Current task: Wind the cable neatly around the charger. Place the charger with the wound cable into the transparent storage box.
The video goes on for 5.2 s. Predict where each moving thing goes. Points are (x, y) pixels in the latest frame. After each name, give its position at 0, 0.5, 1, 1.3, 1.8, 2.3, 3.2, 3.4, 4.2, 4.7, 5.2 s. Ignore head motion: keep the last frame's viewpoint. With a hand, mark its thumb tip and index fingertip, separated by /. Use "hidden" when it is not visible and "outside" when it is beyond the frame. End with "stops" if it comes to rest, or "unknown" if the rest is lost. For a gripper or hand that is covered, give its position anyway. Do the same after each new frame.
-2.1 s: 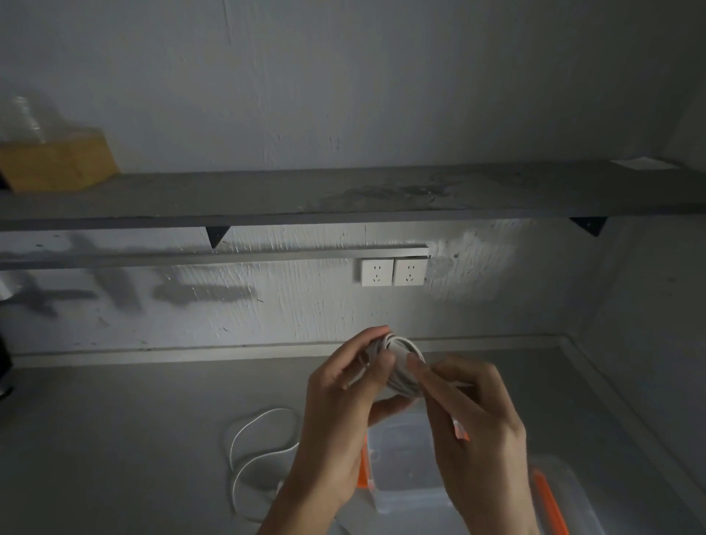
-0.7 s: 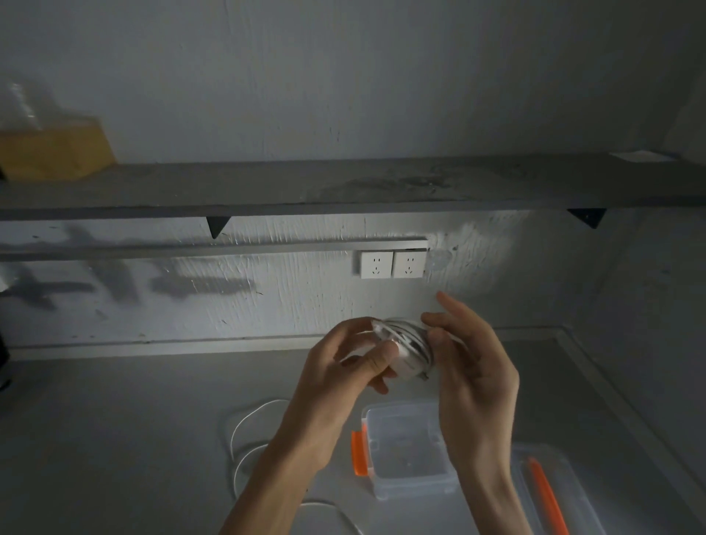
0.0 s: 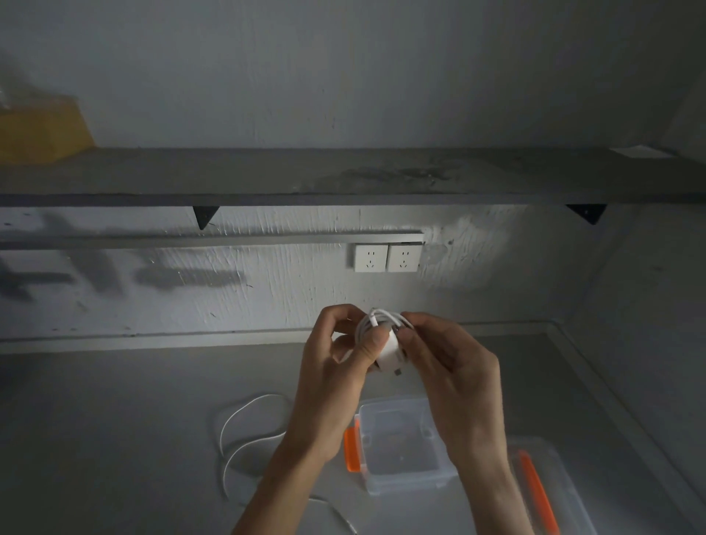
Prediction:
small white charger with cable: (386, 342) (412, 357) (394, 354) (373, 364) (356, 377) (416, 386) (395, 426) (381, 434) (381, 442) stops
large white charger with cable: (243, 445) (243, 445) (243, 445) (243, 445) (243, 445) (243, 445) (243, 445) (243, 445) (243, 445) (291, 425) (223, 379)
left hand: (390, 327)/(375, 321) (412, 340)/(407, 324) (387, 336)/(393, 336) (357, 340)/(380, 351) (365, 368)/(363, 350) (398, 372)/(406, 366) (368, 435)/(353, 417) (364, 441)/(360, 418) (362, 432)/(358, 414) (288, 510)/(286, 475) (274, 448)/(267, 440)
right hand: (403, 336)/(399, 322) (429, 347)/(442, 301) (416, 356)/(408, 345) (443, 369)/(426, 372) (383, 390)/(385, 390) (448, 405)/(441, 399) (396, 435)/(394, 426) (384, 442)/(382, 433) (385, 434)/(400, 435) (316, 463)/(305, 458) (317, 487)/(307, 477)

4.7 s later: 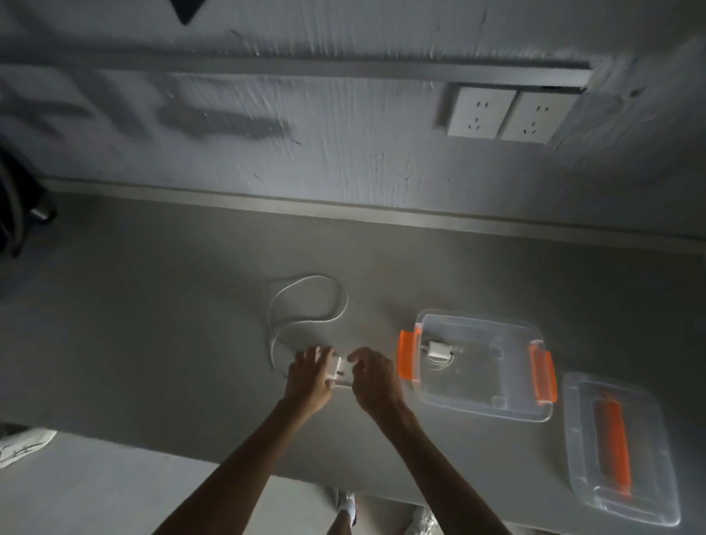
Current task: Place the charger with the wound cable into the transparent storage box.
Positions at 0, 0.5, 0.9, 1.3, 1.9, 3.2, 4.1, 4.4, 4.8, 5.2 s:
large white charger with cable: (332, 367) (317, 339) (299, 212) hidden hidden hidden hidden hidden outside hidden
left hand: (329, 393)/(329, 361) (316, 348)/(310, 334) (278, 224)/(315, 210) unknown
right hand: (362, 367)/(350, 360) (360, 383)/(351, 371) (319, 283)/(304, 277) unknown

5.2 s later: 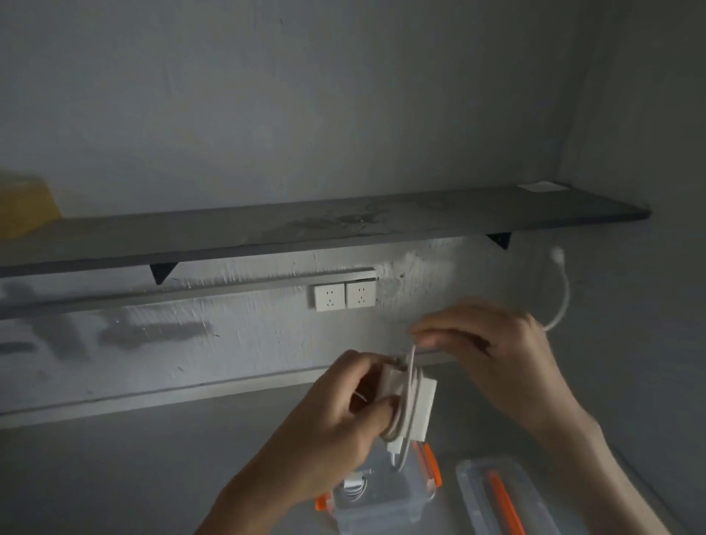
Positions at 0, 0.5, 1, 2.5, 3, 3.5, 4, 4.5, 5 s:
large white charger with cable: (407, 405) (339, 319) (395, 407) (296, 372) (309, 379) (320, 381) (325, 391) (320, 384) (297, 384)
left hand: (397, 401)/(405, 379) (328, 334)/(350, 329) (385, 403)/(397, 377) (266, 348)/(285, 348) (303, 338)/(314, 347) (307, 342)/(324, 345) (302, 341)/(327, 367) (308, 347)/(326, 358) (276, 360)/(294, 357)
right hand: (425, 331)/(415, 333) (368, 436)/(349, 433) (407, 359)/(404, 361) (315, 404)/(307, 363) (355, 350)/(346, 348) (344, 370)/(344, 369) (345, 389)/(329, 393) (340, 391)/(331, 393) (305, 408)/(302, 379)

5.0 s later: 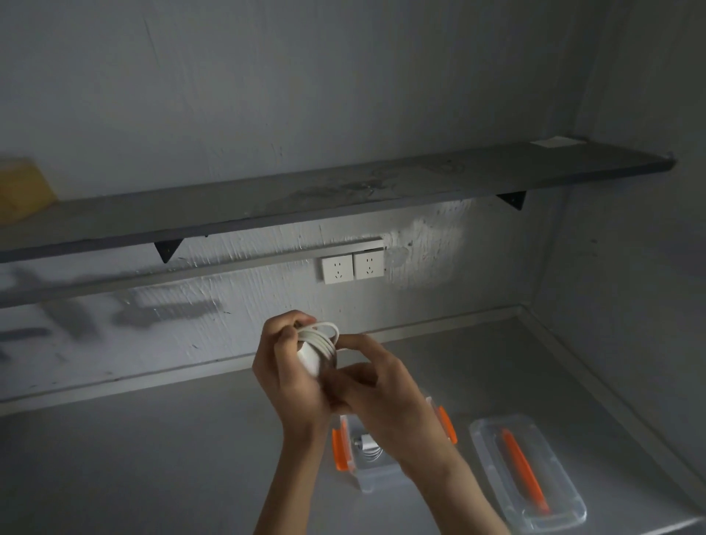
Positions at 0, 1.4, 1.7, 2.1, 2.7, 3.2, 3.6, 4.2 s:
large white charger with cable: (314, 353) (327, 415) (383, 472) (407, 429) (399, 429) (396, 432) (396, 431) (403, 444)
clear storage box with orange latches: (388, 447) (388, 447) (388, 447) (388, 447) (388, 447) (388, 447) (388, 447) (392, 429)
left hand: (292, 331)/(310, 327) (293, 391)/(327, 399) (364, 450)/(378, 448) (395, 417)/(403, 437) (378, 433)/(379, 421) (370, 466)/(375, 451) (369, 474)/(371, 452) (351, 437)/(344, 418)
right hand: (325, 376)/(320, 348) (334, 449)/(338, 406) (367, 494)/(373, 442) (408, 438)/(407, 418) (413, 434)/(404, 417) (415, 464)/(410, 432) (419, 470)/(408, 434) (432, 423)/(438, 422)

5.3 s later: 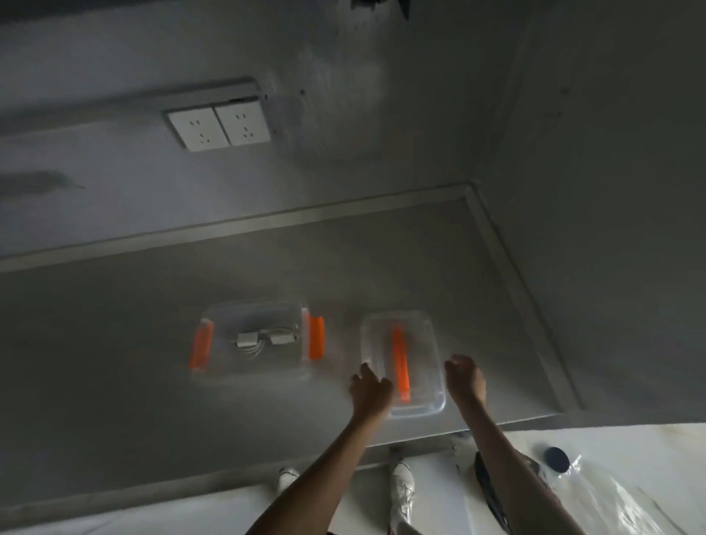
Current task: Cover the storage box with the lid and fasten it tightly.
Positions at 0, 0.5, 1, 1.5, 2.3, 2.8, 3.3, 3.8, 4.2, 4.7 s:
clear lid with orange handle: (402, 363) (405, 360) (377, 303) (235, 317) (260, 335) (260, 339) (260, 338) (256, 337) (256, 337) (258, 331)
left hand: (383, 382)/(368, 367) (379, 388)/(370, 364) (342, 320)/(323, 311) (166, 314)/(160, 290) (205, 335)/(205, 322) (203, 343)/(208, 323) (198, 334)/(207, 330) (203, 341)/(202, 329) (202, 342)/(197, 332) (201, 353)/(200, 334)
right hand: (446, 361)/(444, 359) (433, 376)/(442, 370) (373, 346)/(373, 338) (281, 325)/(284, 317) (301, 330)/(310, 329) (300, 335)/(308, 332) (302, 338)/(313, 324) (284, 327)/(301, 341) (297, 335)/(309, 316) (301, 336)/(308, 314)

